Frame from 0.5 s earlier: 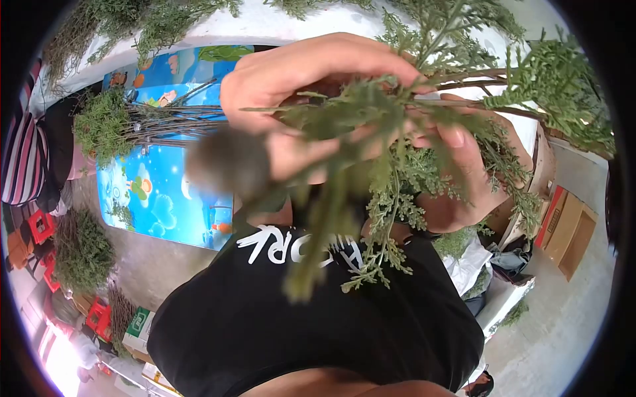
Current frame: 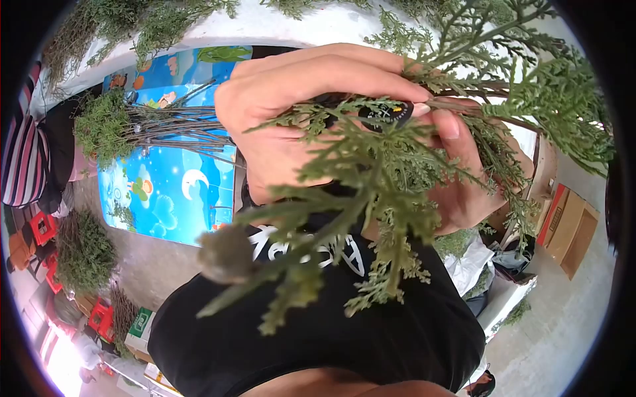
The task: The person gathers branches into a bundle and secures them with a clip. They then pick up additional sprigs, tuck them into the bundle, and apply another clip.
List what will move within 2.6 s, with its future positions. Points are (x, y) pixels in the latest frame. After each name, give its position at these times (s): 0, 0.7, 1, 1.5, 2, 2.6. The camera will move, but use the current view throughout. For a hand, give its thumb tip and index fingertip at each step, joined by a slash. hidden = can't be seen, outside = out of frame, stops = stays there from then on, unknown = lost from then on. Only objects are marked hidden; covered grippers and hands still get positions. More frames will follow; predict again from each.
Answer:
bundle of green cypress branches: (437, 119) (446, 112) (450, 112) (451, 100) (388, 15) (416, 39)
small black clip with yellow mark: (386, 113) (406, 116) (408, 111) (405, 110) (327, 24) (349, 42)
left hand: (392, 110)/(400, 85) (393, 118)/(415, 90) (399, 116)/(413, 90) (389, 125)/(410, 85) (345, 31)/(336, 10) (388, 63)/(374, 37)
right hand: (429, 131)/(440, 94) (442, 128)/(439, 109) (432, 122)/(427, 107) (442, 113)/(444, 87) (446, 85)/(451, 67) (427, 54)/(441, 50)

